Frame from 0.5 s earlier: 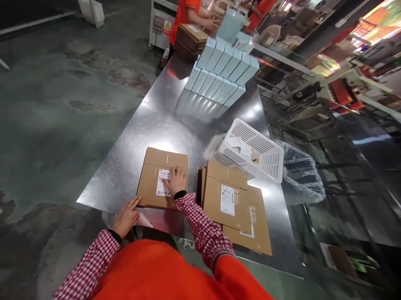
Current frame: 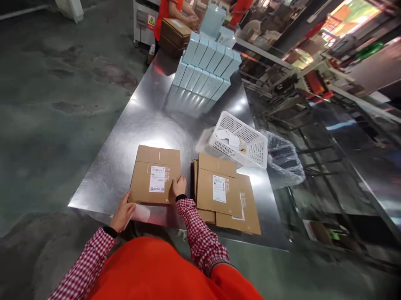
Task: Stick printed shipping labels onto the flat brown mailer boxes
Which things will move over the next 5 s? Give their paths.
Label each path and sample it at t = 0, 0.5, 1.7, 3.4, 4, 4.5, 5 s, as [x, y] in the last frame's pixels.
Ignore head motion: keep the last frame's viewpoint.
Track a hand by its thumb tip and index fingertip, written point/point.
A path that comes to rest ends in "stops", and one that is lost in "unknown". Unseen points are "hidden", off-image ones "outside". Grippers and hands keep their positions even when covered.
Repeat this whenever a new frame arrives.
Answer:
flat brown mailer box: [155, 175] hidden [222, 188] hidden hidden hidden hidden
flat brown mailer box: hidden [157, 174] [157, 174] [220, 186] stops
strip of shipping labels: [140, 213] [147, 217] [145, 209] [135, 214] [119, 221] [117, 228] [120, 216]
white printed shipping label: [157, 179] hidden [226, 192] hidden hidden hidden hidden
white printed shipping label: hidden hidden [159, 188] [223, 189] stops
left hand: [135, 205]/[136, 209] [139, 213]/[142, 217] [138, 207]/[139, 206] [131, 201]/[134, 201] [115, 226]/[115, 210] [118, 219]/[119, 206] [120, 204]/[121, 197]

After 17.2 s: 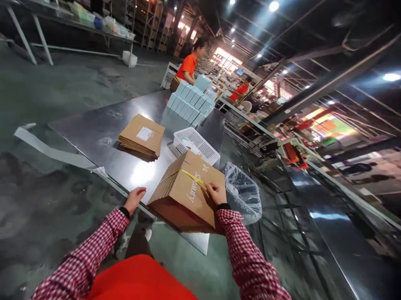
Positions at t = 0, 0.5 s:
bundle of large brown mailer boxes: [188, 193] [194, 187]
left hand: [146, 190]/[146, 189] [169, 181]/[168, 181]

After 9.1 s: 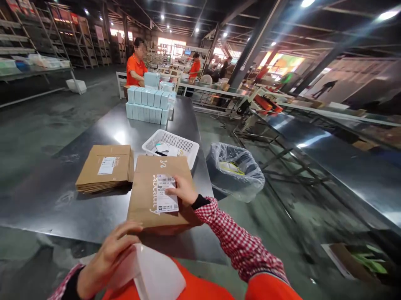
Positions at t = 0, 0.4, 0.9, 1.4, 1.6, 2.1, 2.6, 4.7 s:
strip of shipping labels: [149, 272] [153, 258] [147, 250] [68, 226] [41, 220] [89, 232] [118, 237] [103, 247]
large brown printed mailer box: [162, 192] [162, 192] [166, 189] [109, 152] [101, 162] stops
white printed shipping label: [167, 193] [161, 196] [171, 192] [112, 156] [104, 164] stops
white printed shipping label: hidden hidden hidden hidden hidden [89, 225] [118, 232] hidden
left hand: [130, 246]/[137, 246] [140, 237]/[144, 238] [132, 233]/[137, 237] [43, 221]/[56, 216] [8, 211]/[30, 205] [88, 230]/[85, 211] [119, 229]/[112, 213] [90, 234]/[102, 231]
right hand: [165, 192]/[165, 181] [156, 197]/[155, 181] [190, 190]/[191, 182] [125, 146]/[129, 141] [84, 205]/[80, 190] [105, 225]/[104, 202] [134, 230]/[130, 229] unknown

